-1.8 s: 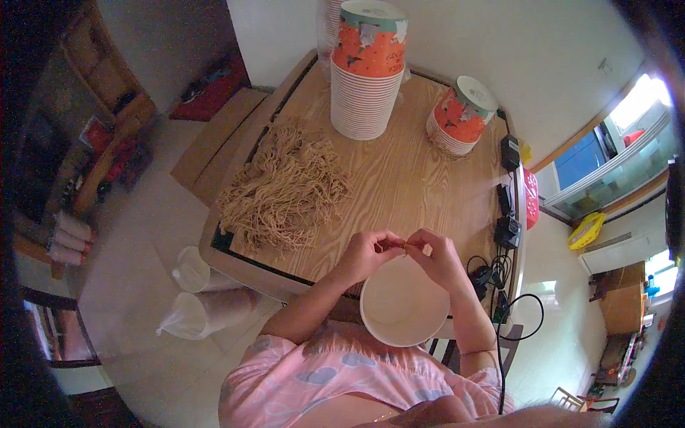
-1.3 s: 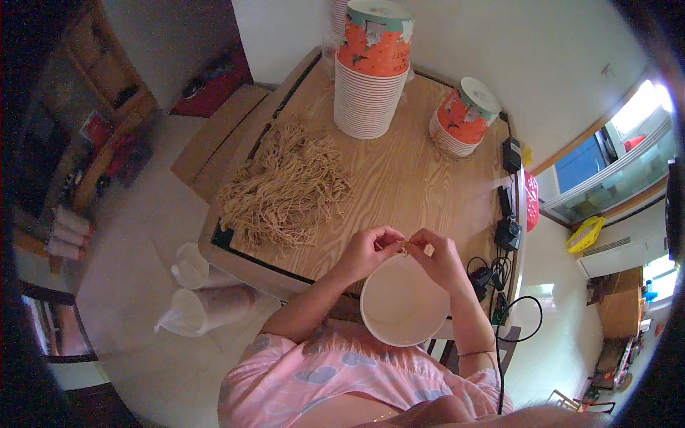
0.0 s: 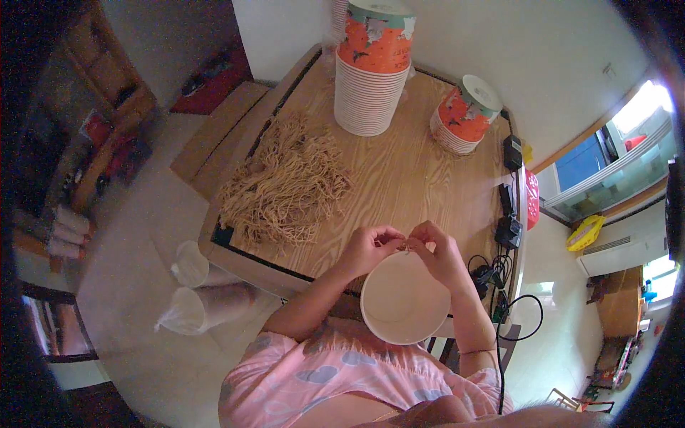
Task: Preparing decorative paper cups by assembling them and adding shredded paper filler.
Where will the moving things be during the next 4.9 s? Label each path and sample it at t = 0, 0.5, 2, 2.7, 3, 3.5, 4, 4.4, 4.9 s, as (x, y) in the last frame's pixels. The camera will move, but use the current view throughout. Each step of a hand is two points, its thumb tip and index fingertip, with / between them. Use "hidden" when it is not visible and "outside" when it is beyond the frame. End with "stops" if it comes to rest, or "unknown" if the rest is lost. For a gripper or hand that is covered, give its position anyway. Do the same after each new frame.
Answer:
left hand: (401, 242)/(402, 239) (396, 243)/(398, 241) (398, 240)/(398, 236) (397, 234)/(399, 234) (395, 232)/(397, 234) (400, 233)/(400, 232) (401, 230)/(400, 235) (400, 227)/(400, 233) (400, 235)/(399, 235)

